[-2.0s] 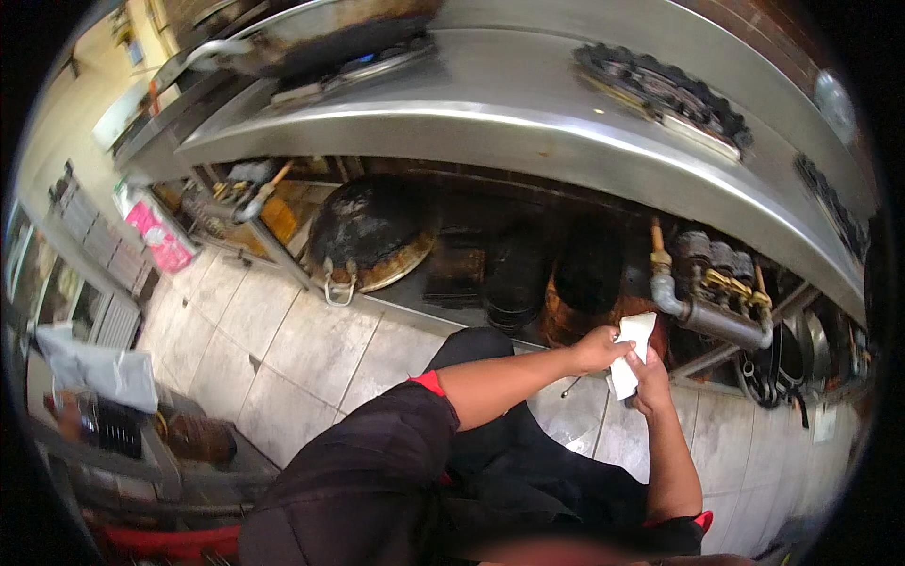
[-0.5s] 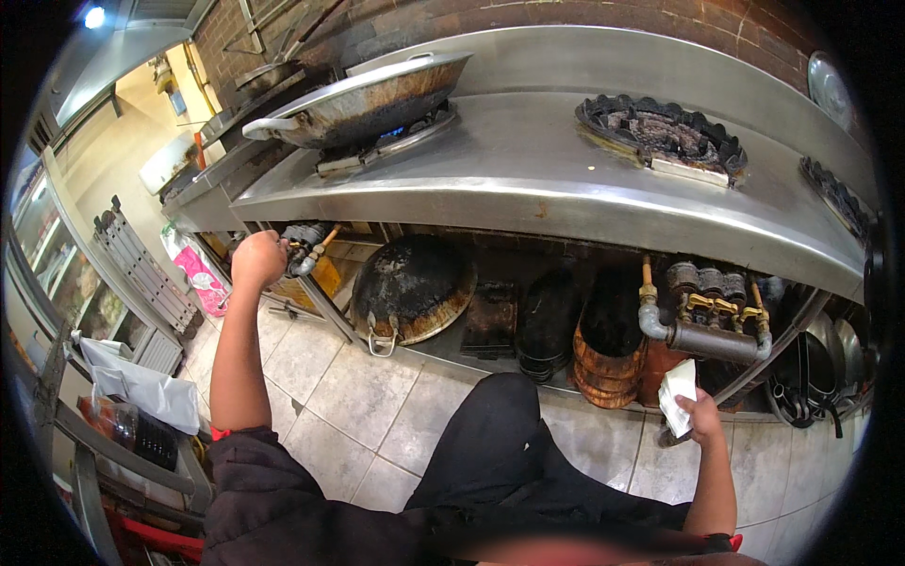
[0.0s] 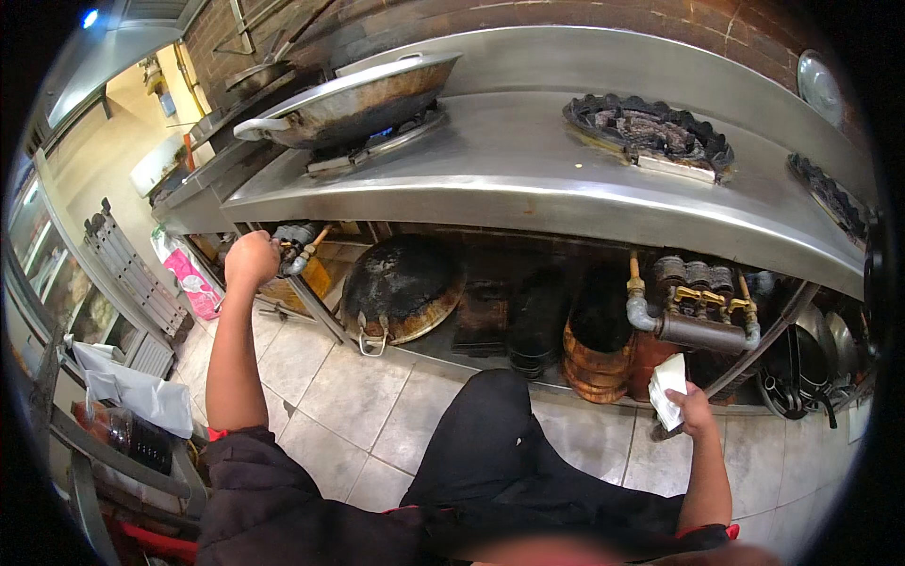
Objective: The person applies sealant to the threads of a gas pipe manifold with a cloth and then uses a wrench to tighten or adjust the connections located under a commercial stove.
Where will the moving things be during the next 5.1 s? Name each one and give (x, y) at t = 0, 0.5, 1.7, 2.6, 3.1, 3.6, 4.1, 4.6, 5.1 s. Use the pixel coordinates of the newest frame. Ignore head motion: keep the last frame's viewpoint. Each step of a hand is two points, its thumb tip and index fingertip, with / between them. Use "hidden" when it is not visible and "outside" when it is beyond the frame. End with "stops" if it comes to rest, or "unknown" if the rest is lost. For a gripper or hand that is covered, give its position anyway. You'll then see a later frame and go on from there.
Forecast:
stack of white paper napkins: (667, 389) (667, 391) (668, 390) (669, 390) (670, 389) (669, 388) (680, 383) (654, 423) (652, 410)
left hand: (276, 240)/(266, 248) (276, 241)/(267, 246) (276, 241)/(267, 248) (276, 241)/(266, 248) (276, 240)/(266, 248) (277, 247)/(266, 263) (638, 392)/(635, 394) (647, 403)/(649, 398) (643, 386)/(641, 388)

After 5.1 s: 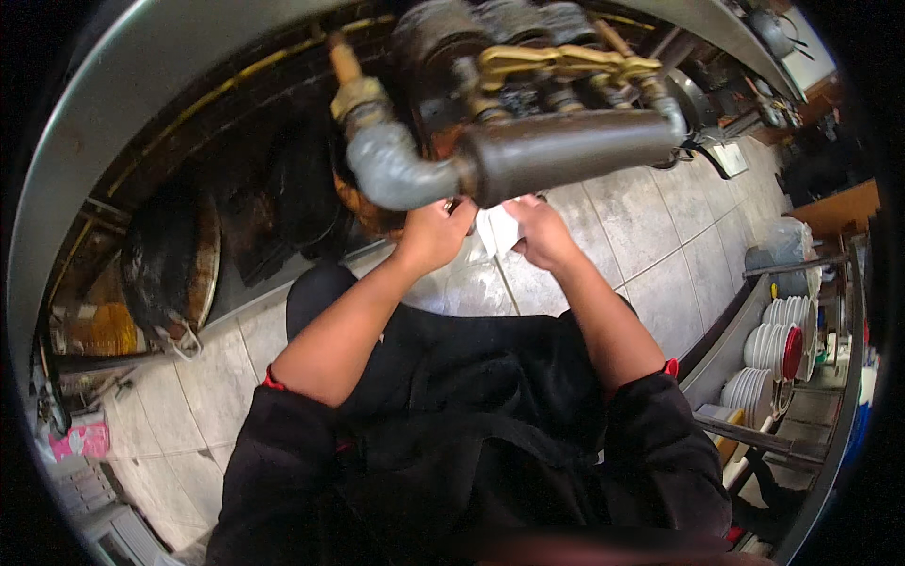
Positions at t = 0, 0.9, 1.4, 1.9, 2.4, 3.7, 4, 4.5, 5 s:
stack of white paper napkins: (498, 228) (487, 216) (489, 208) (514, 200) (503, 214) (495, 215) (494, 216) (492, 217) (518, 208)
small steel combination wrench: hidden (431, 268) (424, 260) (418, 252) hidden hidden hidden (430, 266) (435, 259)
left hand: (470, 205)/(469, 208) (454, 203)/(455, 210) (450, 210)/(447, 208) (451, 205)/(455, 201) (482, 213)/(473, 215) (477, 209)/(472, 218) (474, 210)/(472, 212) (474, 207)/(474, 208) (447, 185)/(455, 189)
right hand: (508, 195)/(492, 198) (482, 217)/(474, 208) (487, 215)/(480, 200) (519, 204)/(513, 186) (496, 207)/(491, 193) (482, 225)/(485, 201) (482, 226)/(483, 201) (486, 217)/(481, 201) (524, 198)/(521, 181)

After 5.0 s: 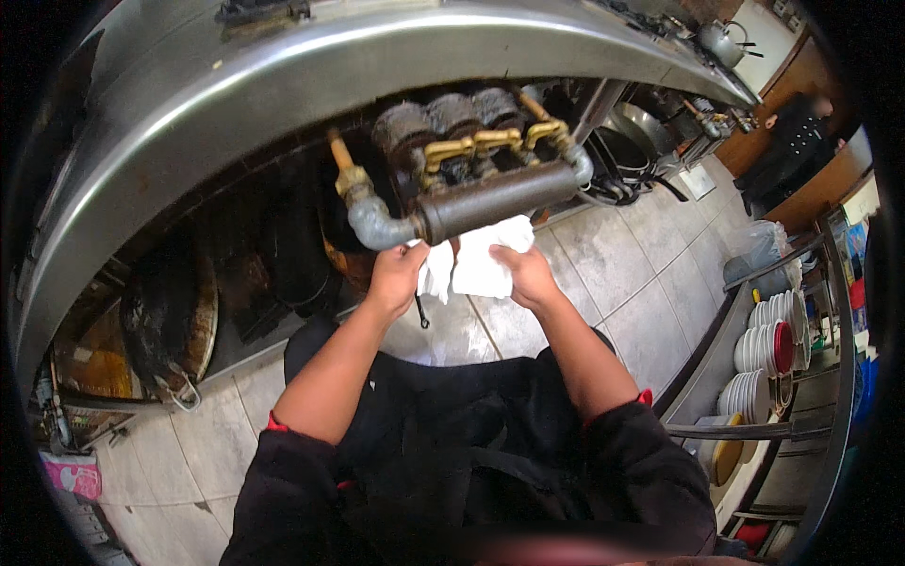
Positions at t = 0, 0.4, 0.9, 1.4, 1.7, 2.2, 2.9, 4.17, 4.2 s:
stack of white paper napkins: (489, 258) (712, 156) (552, 0) stops
single crumpled white napkin: (436, 270) (432, 272) (429, 270) (429, 272) (428, 272) (464, 264) hidden hidden hidden
small steel combination wrench: (420, 308) (416, 309) (407, 306) (406, 308) (411, 309) (407, 285) (401, 240) (394, 246) (396, 248)
left hand: (426, 242)/(434, 246) (425, 244)/(428, 237) (426, 248)/(425, 238) (425, 248)/(427, 235) (424, 251)/(424, 236) (461, 261)/(466, 258) (332, 178)/(357, 160) (325, 176)/(335, 164) (325, 177)/(334, 163)
right hand: (494, 248)/(490, 234) (722, 163)/(724, 137) outside outside (660, 179)/(628, 165) (474, 272)/(471, 259) (524, 218)/(520, 219) (516, 233)/(513, 235) (516, 234)/(513, 235)

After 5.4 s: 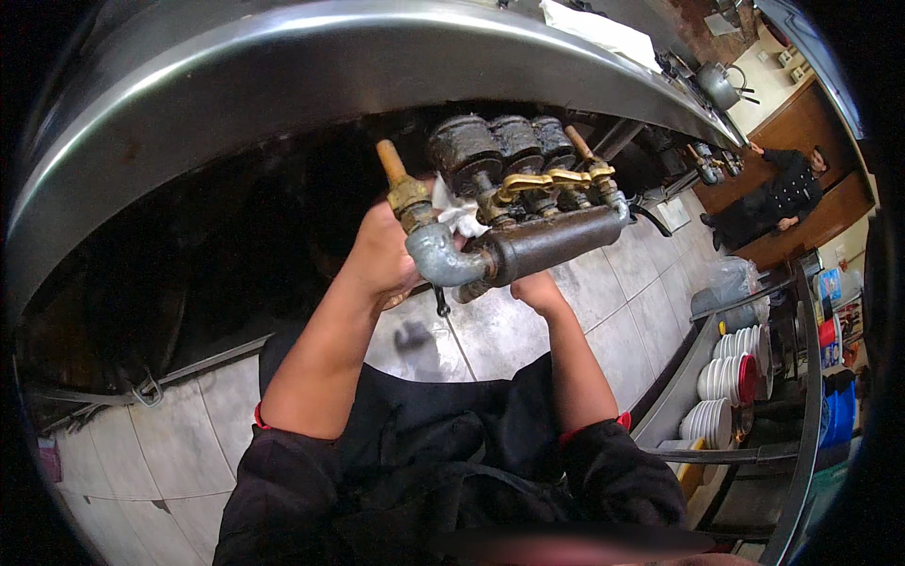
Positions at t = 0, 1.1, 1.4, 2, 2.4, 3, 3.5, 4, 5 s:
small steel combination wrench: (438, 294) (417, 281) (412, 277) hidden hidden hidden hidden hidden hidden
left hand: (455, 210)/(467, 192) (450, 227)/(457, 207) (422, 233)/(445, 189) (456, 240)/(455, 221) (454, 220)/(463, 212) (484, 248)/(483, 221) (440, 224)/(452, 222) (430, 208)/(445, 209) (403, 235)/(399, 228)
right hand: (504, 274)/(502, 275) (503, 278)/(497, 256) (500, 281)/(497, 269) (501, 281)/(500, 285) (499, 278)/(498, 283) (725, 194)/(710, 199) (625, 51)/(631, 53) unknown

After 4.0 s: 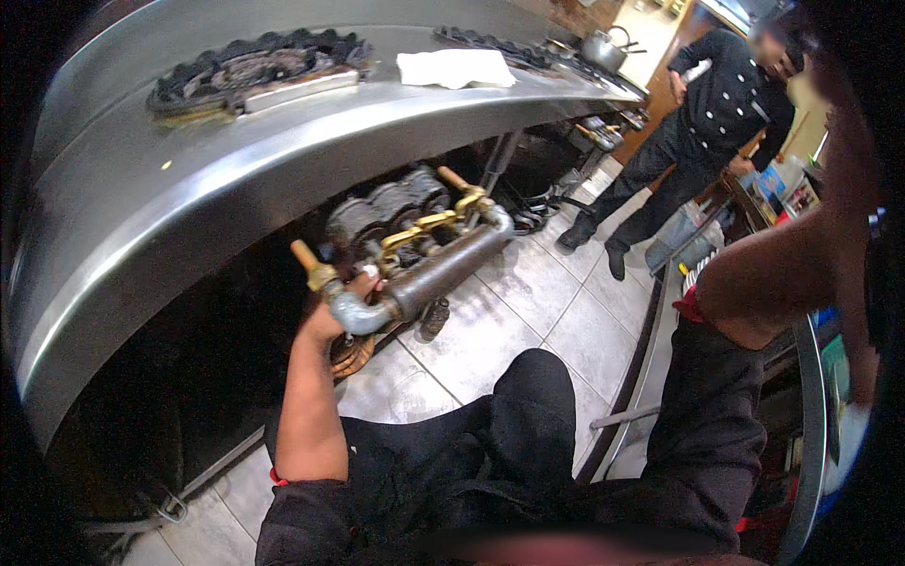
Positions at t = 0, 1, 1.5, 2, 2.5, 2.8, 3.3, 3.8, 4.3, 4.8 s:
single crumpled white napkin: (371, 273) hidden hidden hidden hidden hidden (370, 315) (422, 296) (207, 420) (209, 420)
small steel combination wrench: hidden hidden hidden hidden hidden hidden hidden (423, 345) (414, 309) (438, 309)
left hand: (358, 272)/(371, 269) (350, 300)/(345, 295) (349, 306)/(341, 310) (333, 284)/(329, 290) (339, 300)/(339, 302) (339, 310)/(343, 307) (352, 313)/(354, 307) (418, 300)/(418, 289) (205, 440)/(178, 402) (148, 382)/(179, 352)
right hand: (745, 80)/(717, 27) (788, 217)/(790, 187) (792, 204)/(792, 175) (777, 213)/(778, 191) (756, 226)/(759, 209) (764, 234)/(766, 219) (803, 255)/(806, 241) (410, 363)/(407, 346) (421, 328)/(429, 325) (446, 313)/(452, 318)

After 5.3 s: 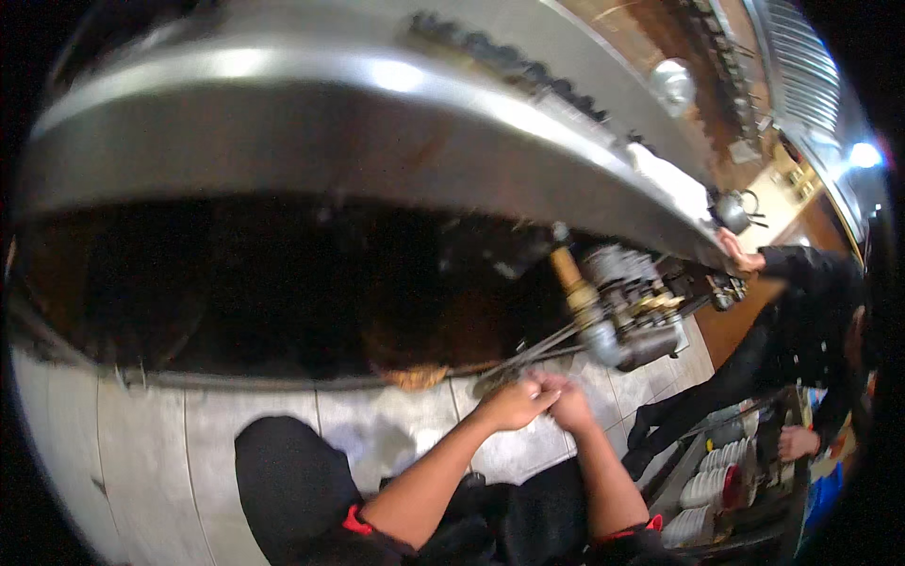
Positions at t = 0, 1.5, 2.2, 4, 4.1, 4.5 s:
small steel combination wrench: hidden hidden (479, 315) (503, 327) (496, 351) (506, 393)
left hand: (556, 392)/(537, 406) (454, 344)/(463, 354) (508, 299)/(529, 304) (501, 318)/(522, 318) (507, 331)/(531, 332) (522, 366)/(533, 358)
right hand: (541, 384)/(532, 384) (516, 355)/(502, 358) (587, 323)/(575, 330) (587, 358)/(580, 362) (576, 391)/(573, 390) (570, 408)/(568, 413)

